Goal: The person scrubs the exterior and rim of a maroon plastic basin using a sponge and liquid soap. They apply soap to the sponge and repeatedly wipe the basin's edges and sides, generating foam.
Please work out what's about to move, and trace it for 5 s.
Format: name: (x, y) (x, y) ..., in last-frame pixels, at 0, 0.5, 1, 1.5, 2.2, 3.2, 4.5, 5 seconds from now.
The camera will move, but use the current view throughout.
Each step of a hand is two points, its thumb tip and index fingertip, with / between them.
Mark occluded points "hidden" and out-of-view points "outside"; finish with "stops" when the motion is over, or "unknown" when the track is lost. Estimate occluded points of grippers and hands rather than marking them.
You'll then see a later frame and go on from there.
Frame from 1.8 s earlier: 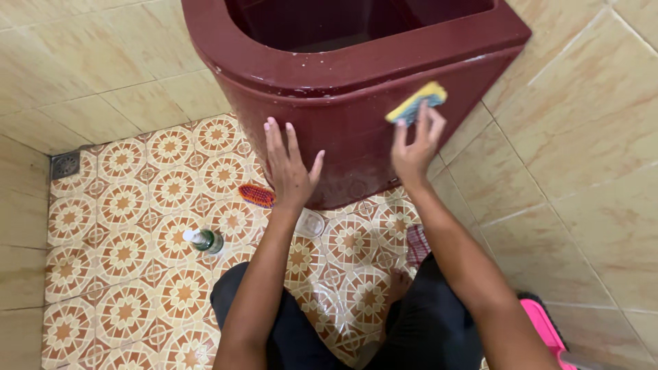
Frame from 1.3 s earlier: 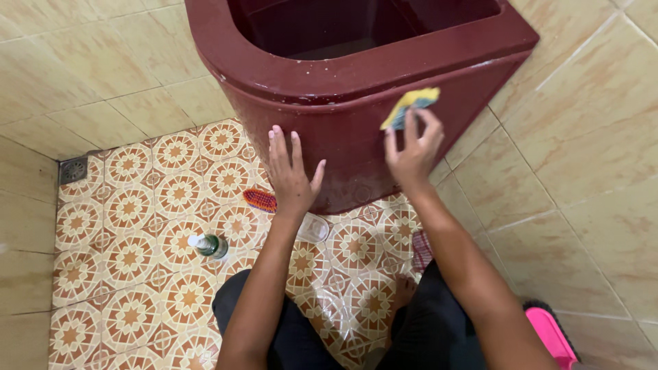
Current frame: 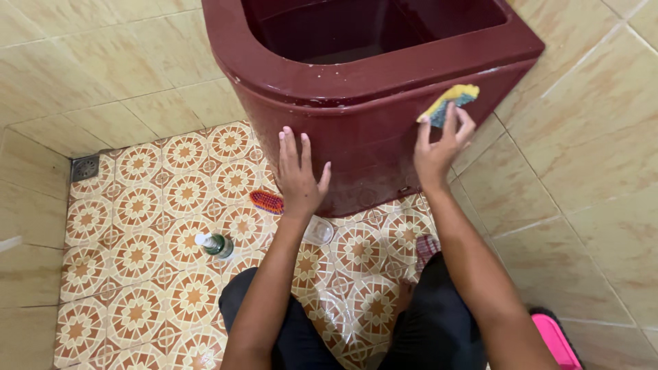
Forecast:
yellow and green sponge: (448, 105) (349, 126) (317, 104) (228, 57) (346, 67) (351, 69) (324, 75) (364, 75)
left hand: (328, 164)/(303, 133) (334, 164)/(315, 138) (348, 144)/(324, 117) (244, 83)/(228, 61) (396, 90)/(364, 62) (392, 97)/(367, 71) (357, 98)/(339, 72) (326, 55)/(328, 50)
right hand: (423, 120)/(452, 101) (341, 161)/(356, 129) (385, 142)/(383, 119) (386, 144)/(385, 121) (386, 143)/(385, 123) (399, 136)/(398, 116) (414, 129)/(411, 110) (350, 81)/(363, 52)

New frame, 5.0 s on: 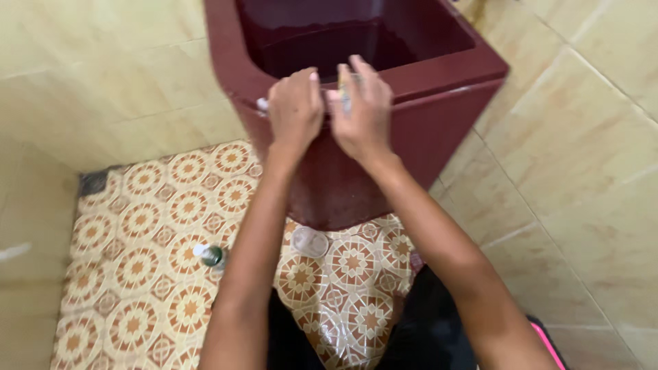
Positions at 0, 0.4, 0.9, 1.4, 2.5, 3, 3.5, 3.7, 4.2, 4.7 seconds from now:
yellow and green sponge: (347, 87) (424, 67) (436, 56) (412, 55) (433, 60) (400, 64) (439, 56) (459, 46) (365, 64) (463, 41)
left hand: (313, 70)/(315, 66) (322, 81)/(316, 78) stops
right hand: (334, 93)/(345, 67) (413, 81)/(411, 67) (414, 65)/(412, 57) (397, 67)/(406, 48) (415, 79)/(414, 59) (375, 77)/(374, 68) (438, 60)/(430, 53) (457, 40)/(450, 39) (335, 87)/(338, 65) (458, 49)/(453, 35)

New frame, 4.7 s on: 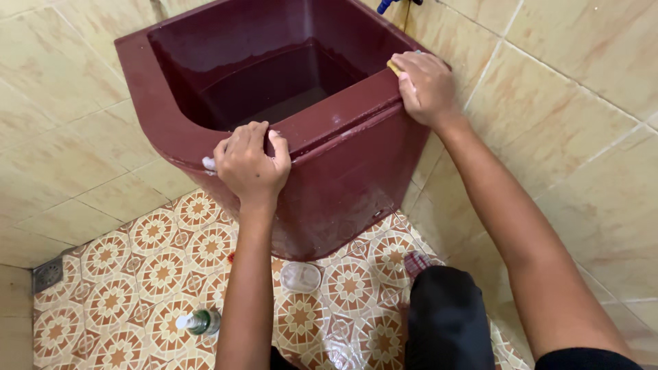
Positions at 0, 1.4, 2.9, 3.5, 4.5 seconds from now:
yellow and green sponge: (403, 65) (356, 87) (200, 163) (241, 218) (271, 212)
left hand: (269, 132)/(266, 125) (265, 133)/(261, 127) (233, 174)/(196, 161) (254, 219)/(242, 212) (287, 224)/(278, 207)
right hand: (400, 74)/(393, 60) (335, 105)/(333, 90) (287, 125)/(294, 116) stops

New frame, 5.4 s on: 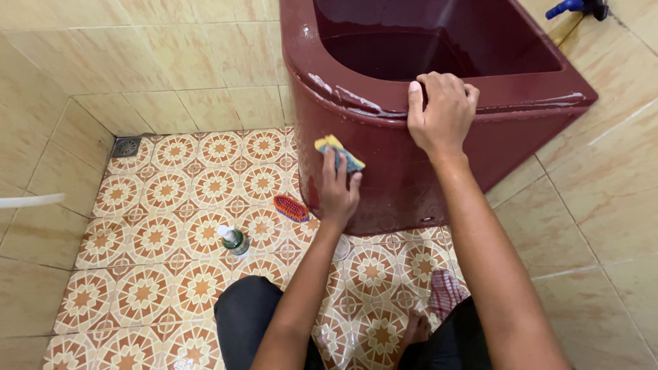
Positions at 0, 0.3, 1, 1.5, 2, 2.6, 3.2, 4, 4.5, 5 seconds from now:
yellow and green sponge: (339, 153) (343, 190) (345, 132) (347, 189) (353, 148) (352, 146) (375, 142) (548, 129) (467, 189) (486, 169)
left hand: (360, 173)/(341, 151) (364, 210)/(344, 189) (377, 156)/(346, 130) (364, 209)/(354, 188) (381, 173)/(358, 148) (374, 171)/(357, 146) (379, 173)/(381, 143) (414, 120)/(412, 98) stops
right hand: (415, 85)/(419, 84) (413, 84)/(417, 83) (415, 83)/(419, 82) (412, 84)/(416, 82) (412, 83)/(416, 82) (411, 84)/(416, 82) (420, 108)/(424, 88) (518, 154)/(535, 131) (477, 191)/(474, 185) (484, 172)/(495, 167)

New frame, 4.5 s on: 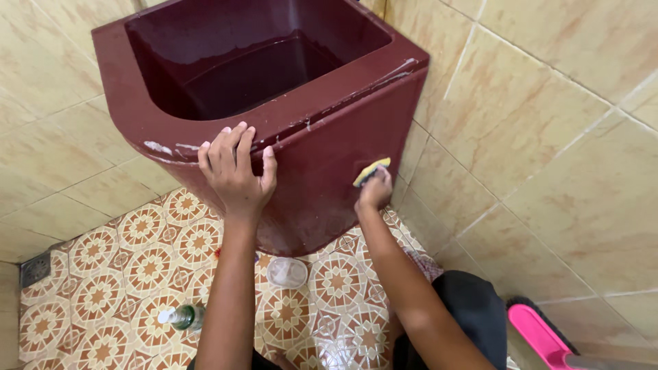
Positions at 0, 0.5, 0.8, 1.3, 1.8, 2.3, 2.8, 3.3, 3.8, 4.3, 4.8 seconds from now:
yellow and green sponge: (372, 172) (373, 151) (320, 148) (382, 156) (366, 169) (337, 187) (335, 161) (312, 212) (326, 159) (383, 160) (374, 68)
left hand: (266, 147)/(250, 130) (264, 149)/(250, 131) (263, 149)/(251, 131) (261, 152)/(247, 134) (255, 152)/(246, 132) (253, 155)/(248, 134) (254, 155)/(247, 133) (251, 156)/(245, 134) stops
right hand: (380, 170)/(376, 165) (372, 154)/(380, 146) (308, 168)/(316, 148) (360, 168)/(376, 156) (342, 179)/(359, 168) (309, 212)/(332, 190) (306, 195)/(329, 169) (295, 240)/(306, 213) (306, 188)/(322, 165) (387, 158)/(382, 154) (371, 90)/(380, 69)

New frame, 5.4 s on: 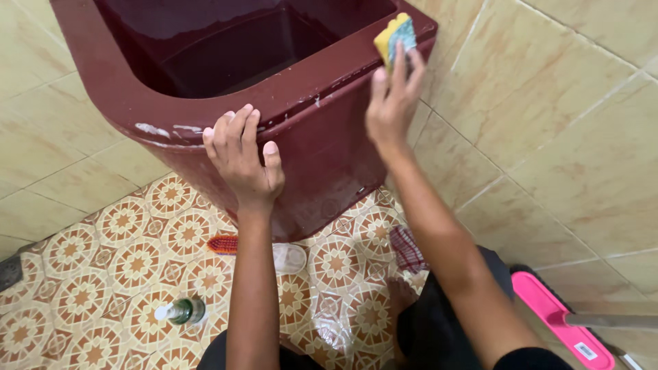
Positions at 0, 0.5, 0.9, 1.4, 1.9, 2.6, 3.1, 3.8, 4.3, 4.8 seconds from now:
yellow and green sponge: (396, 38) (425, 35) (402, 122) (392, 112) (383, 132) (349, 104) (344, 177) (263, 148) (186, 132) (202, 190)
left hand: (269, 141)/(255, 114) (269, 138)/(254, 112) (266, 142)/(251, 116) (270, 140)/(254, 114) (269, 142)/(253, 115) (268, 142)/(250, 116) (271, 144)/(256, 116) (291, 186)/(279, 161) (245, 160)/(201, 147) (220, 199)/(199, 194)
right hand: (379, 73)/(400, 46) (407, 69)/(426, 45) (385, 127)/(398, 124) (402, 114)/(395, 107) (366, 144)/(381, 132) (341, 122)/(356, 100) (339, 184)/(353, 169) (290, 170)/(275, 145) (274, 160)/(271, 115) (260, 164)/(267, 114)

